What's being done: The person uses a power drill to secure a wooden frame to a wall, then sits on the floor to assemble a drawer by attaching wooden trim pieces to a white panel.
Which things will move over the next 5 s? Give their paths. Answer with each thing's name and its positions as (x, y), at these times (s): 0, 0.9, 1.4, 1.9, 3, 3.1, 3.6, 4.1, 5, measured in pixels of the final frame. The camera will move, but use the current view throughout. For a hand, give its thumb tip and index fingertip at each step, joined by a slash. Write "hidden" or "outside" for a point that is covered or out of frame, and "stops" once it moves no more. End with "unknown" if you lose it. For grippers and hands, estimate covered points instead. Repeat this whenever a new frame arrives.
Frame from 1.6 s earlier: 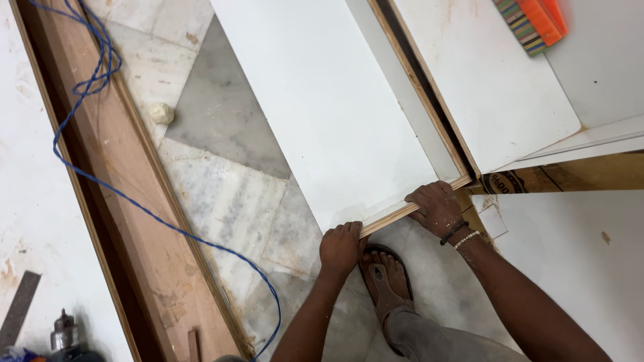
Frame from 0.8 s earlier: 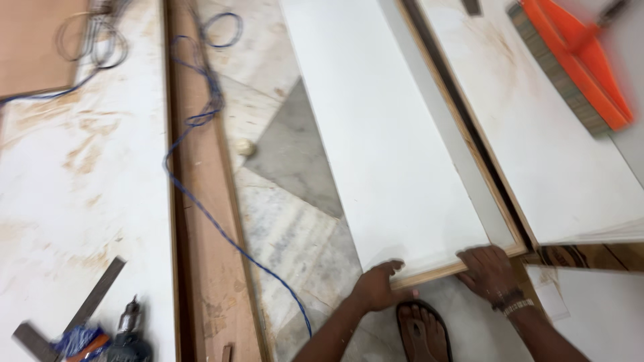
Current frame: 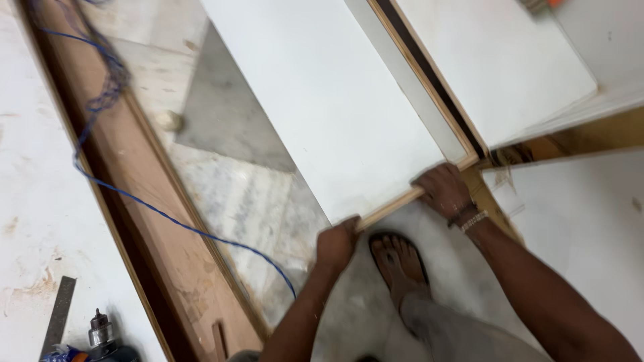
white drawer with plywood edges: (347, 101) (353, 124) (376, 160) (384, 161) (377, 157) (369, 147) (349, 118) (332, 103) (295, 123)
left hand: (361, 230)/(357, 216) (351, 230)/(345, 220) (349, 232)/(344, 224) (348, 230)/(344, 226) (350, 231)/(344, 222) (350, 233)/(344, 223) (373, 227)/(363, 214) (367, 223)/(361, 213) (328, 247)/(323, 233)
right hand: (418, 197)/(414, 182) (417, 212)/(415, 210) (422, 209)/(421, 209) (415, 204)/(413, 206) (397, 209)/(394, 220) (395, 214)/(393, 222) (413, 193)/(412, 194) (411, 196)/(406, 195) (442, 161)/(445, 156)

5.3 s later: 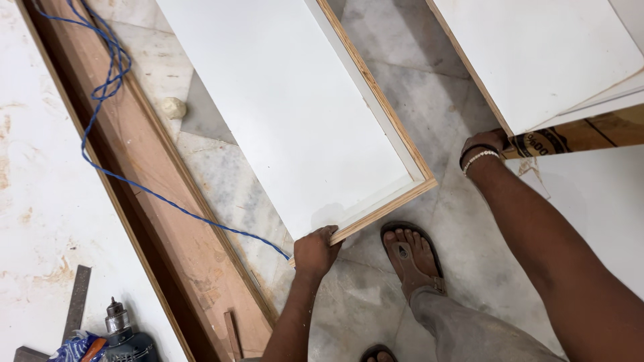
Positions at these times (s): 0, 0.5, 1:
right hand: (478, 161)/(479, 152) (451, 168)/(455, 164) (438, 170)/(442, 160)

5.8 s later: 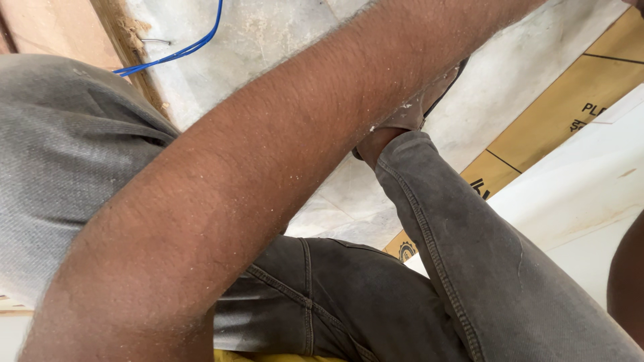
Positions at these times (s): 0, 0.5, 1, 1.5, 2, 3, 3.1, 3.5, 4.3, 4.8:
right hand: (351, 98)/(369, 73) (566, 52)/(540, 34) outside (628, 7)/outside (625, 2)/outside (617, 18)/outside (609, 13)/outside (578, 14)/(581, 8) (585, 26)/(565, 17) (563, 31)/(559, 17)

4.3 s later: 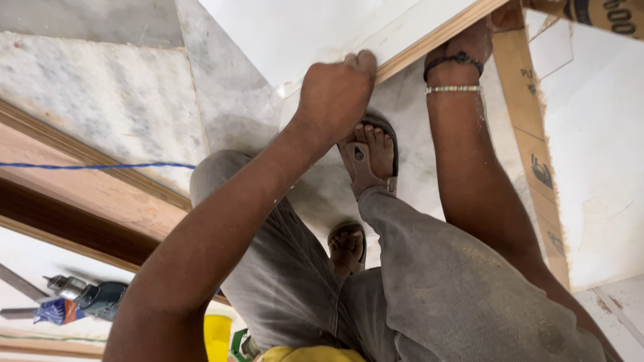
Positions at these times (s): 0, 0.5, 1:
white drawer with plywood edges: (337, 28) (323, 42) (315, 31)
left hand: (360, 77)/(360, 67) (379, 71)/(382, 58) (382, 56)/(385, 43)

